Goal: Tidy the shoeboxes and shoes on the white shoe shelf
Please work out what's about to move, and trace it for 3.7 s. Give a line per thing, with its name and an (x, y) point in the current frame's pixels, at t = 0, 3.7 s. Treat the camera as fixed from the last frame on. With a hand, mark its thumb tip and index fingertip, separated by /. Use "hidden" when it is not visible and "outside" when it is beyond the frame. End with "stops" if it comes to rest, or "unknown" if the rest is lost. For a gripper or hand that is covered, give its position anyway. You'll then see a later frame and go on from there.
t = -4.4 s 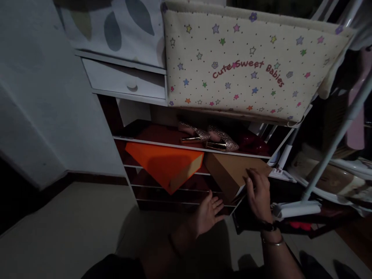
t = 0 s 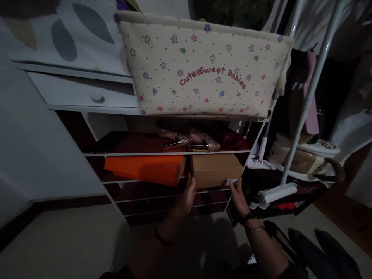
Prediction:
orange shoebox: (146, 169) (158, 178)
left hand: (192, 177)/(190, 169) (135, 180)/(137, 174)
right hand: (231, 179)/(238, 175) (175, 193)/(186, 179)

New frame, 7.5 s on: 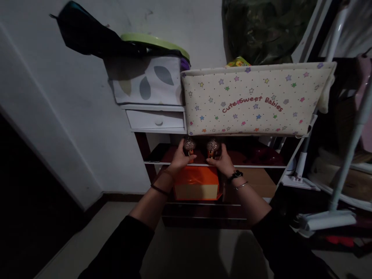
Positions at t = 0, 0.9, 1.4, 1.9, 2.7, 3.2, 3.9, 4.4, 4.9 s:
dark red shoe: (259, 153) (259, 153) (259, 153) (256, 152) (235, 147) (233, 149) stops
dark red shoe: (274, 158) (274, 158) (274, 158) (270, 154) (262, 148) (249, 149) (243, 148) (249, 148) (249, 149)
left hand: (196, 155)/(185, 138) (201, 156)/(193, 142) (199, 155)/(191, 140) (255, 163)/(248, 143) (237, 155)/(231, 140) (235, 158)/(228, 141) (232, 157)/(225, 143) (234, 157)/(226, 142) (234, 161)/(224, 144)
right hand: (206, 159)/(216, 144) (205, 159)/(210, 146) (221, 160)/(228, 146) unknown

